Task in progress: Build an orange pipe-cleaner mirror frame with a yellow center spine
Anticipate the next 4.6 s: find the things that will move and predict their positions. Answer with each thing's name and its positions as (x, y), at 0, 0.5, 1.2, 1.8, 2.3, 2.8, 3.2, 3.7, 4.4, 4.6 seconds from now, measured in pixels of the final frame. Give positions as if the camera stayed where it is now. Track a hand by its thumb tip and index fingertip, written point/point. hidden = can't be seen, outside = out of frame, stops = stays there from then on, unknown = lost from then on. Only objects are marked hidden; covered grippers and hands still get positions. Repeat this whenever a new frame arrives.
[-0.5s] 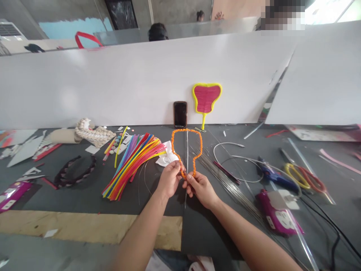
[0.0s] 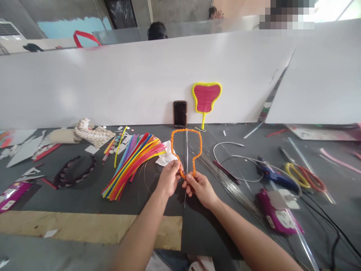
orange pipe-cleaner frame with wire spine: (187, 151) (187, 152) (188, 151) (190, 150) (192, 149) (193, 148) (194, 144) (196, 150) stops
left hand: (180, 160)/(180, 169) (180, 159)/(180, 168) (180, 160)/(181, 168) (184, 163)/(185, 170) (185, 164)/(187, 167) (186, 164)/(189, 168) (189, 167)/(190, 168) (197, 174)/(192, 172) stops
right hand: (186, 174)/(187, 180) (186, 174)/(187, 180) (187, 174)/(187, 179) (189, 172)/(189, 177) (190, 171)/(189, 177) (190, 170)/(189, 175) (193, 167)/(191, 170) (200, 164)/(200, 164) (202, 163)/(200, 162) (203, 161)/(202, 163)

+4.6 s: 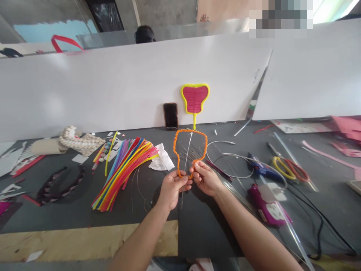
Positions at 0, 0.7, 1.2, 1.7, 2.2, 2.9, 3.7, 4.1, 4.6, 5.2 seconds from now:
orange pipe-cleaner frame with wire spine: (189, 152) (180, 149) (178, 150) (176, 151) (158, 155) (110, 189) (96, 190) (94, 191) (94, 191) (156, 152)
yellow pipe cleaner: hidden hidden hidden hidden hidden hidden hidden hidden (138, 129) (178, 193)
left hand: (190, 176)/(185, 175) (184, 172)/(179, 171) (184, 172)/(180, 171) (182, 173)/(179, 171) (166, 177)/(163, 175) (118, 216)/(120, 211) (111, 212)/(113, 209) (110, 212)/(112, 209) (112, 213)/(113, 209) (167, 172)/(163, 170)
right hand: (195, 163)/(194, 165) (190, 167)/(188, 165) (185, 171)/(184, 171) (185, 170)/(187, 175) (185, 176)/(186, 176) (146, 161)/(143, 158) (140, 150)/(138, 151) (132, 159)/(131, 161) (144, 135)/(142, 135) (173, 195)/(178, 193)

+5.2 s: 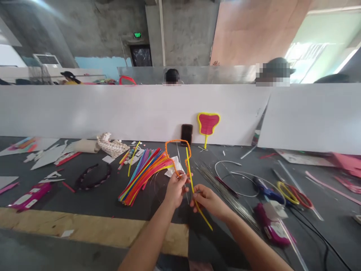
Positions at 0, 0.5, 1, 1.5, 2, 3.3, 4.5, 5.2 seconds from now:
orange pipe-cleaner frame with wire spine: (179, 158) (192, 156) (202, 162) (200, 162) (199, 160) (197, 195) (199, 205) (197, 199)
yellow pipe cleaner: (194, 193) (198, 191) (205, 200) (205, 200) (218, 189) (219, 200) (221, 197) (202, 162)
left hand: (187, 174)/(182, 174) (198, 174)/(192, 173) (207, 183)/(201, 180) (206, 182)/(200, 180) (204, 180)/(197, 179) (192, 174)/(190, 173) (194, 180)/(193, 179) (191, 176)/(192, 174)
right hand: (191, 193)/(193, 194) (196, 190)/(197, 194) (205, 177)/(205, 181) (204, 178)/(204, 183) (214, 172)/(215, 174) (208, 178)/(203, 182) (211, 173)/(209, 172) (190, 156)/(185, 155)

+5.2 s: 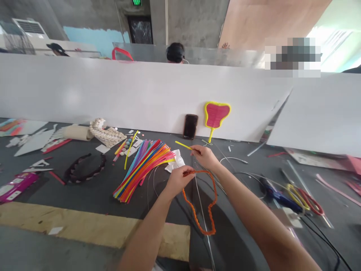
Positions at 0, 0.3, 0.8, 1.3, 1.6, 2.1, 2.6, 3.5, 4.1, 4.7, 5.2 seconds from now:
orange pipe-cleaner frame with wire spine: (200, 201) (197, 201) (200, 202) (203, 202) (201, 202) (198, 201) (195, 199) (191, 194) (192, 195) (195, 198) (195, 199)
yellow pipe cleaner: (208, 160) (213, 167) (221, 188) (223, 192) (223, 194) (223, 194) (224, 187) (227, 185) (226, 188) (234, 189) (237, 190)
left hand: (194, 175)/(195, 172) (193, 174)/(195, 173) (195, 175)/(197, 175) (195, 168)/(198, 171) (200, 175)/(201, 177) (200, 174)/(199, 176) (198, 172)/(197, 174) (194, 168)/(194, 170) (196, 170)/(196, 171) (202, 174)/(202, 175) (200, 172)/(201, 175)
right hand: (194, 152)/(189, 150) (196, 154)/(192, 153) (202, 174)/(199, 173) (204, 173)/(203, 176) (206, 172)/(204, 175) (204, 172)/(201, 173) (211, 166)/(206, 168) (212, 170)/(206, 167) (210, 173)/(202, 169) (205, 174)/(203, 176) (204, 174)/(202, 176)

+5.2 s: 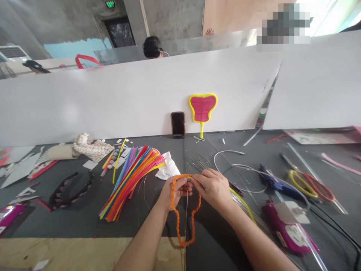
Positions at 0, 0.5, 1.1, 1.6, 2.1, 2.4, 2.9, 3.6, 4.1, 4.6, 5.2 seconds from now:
orange pipe-cleaner frame with wire spine: (186, 209) (187, 209) (187, 212) (184, 209) (183, 210) (179, 214) (182, 211) (185, 212) (181, 209) (182, 210) (184, 208)
yellow pipe cleaner: (231, 191) (232, 198) (231, 201) (233, 203) (234, 203) (234, 201) (233, 199) hidden hidden hidden hidden
right hand: (194, 178)/(193, 179) (194, 178)/(189, 176) (195, 179)/(188, 173) (193, 179)/(188, 176) (194, 179)/(188, 178) (193, 180)/(187, 180) (194, 178)/(192, 179) (194, 177)/(190, 179) (193, 179)/(194, 183) (195, 177)/(190, 175) (194, 177)/(192, 181)

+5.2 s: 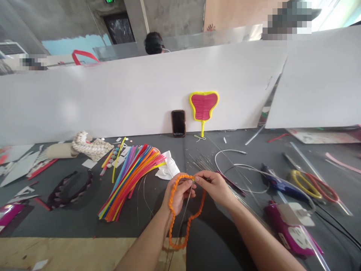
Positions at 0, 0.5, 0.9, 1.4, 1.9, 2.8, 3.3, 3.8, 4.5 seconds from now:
orange pipe-cleaner frame with wire spine: (185, 209) (184, 202) (186, 198) (184, 197) (183, 196) (161, 187) (158, 181) (198, 196) (198, 208)
yellow pipe cleaner: hidden hidden hidden hidden hidden (200, 161) (142, 107) (247, 150) (204, 226)
left hand: (193, 179)/(190, 178) (170, 168)/(169, 166) (192, 182)/(193, 176) (192, 177)/(191, 175) (191, 175)/(192, 178) (162, 160)/(162, 161) (161, 156)/(159, 157) (194, 165)/(192, 168) (198, 175)/(196, 177)
right hand: (195, 177)/(193, 182) (198, 174)/(199, 182) (199, 172)/(199, 179) (199, 172)/(199, 180) (201, 171)/(196, 173) (232, 160)/(223, 154) (219, 175)/(214, 173) (199, 182)/(193, 162) (196, 187)/(191, 181)

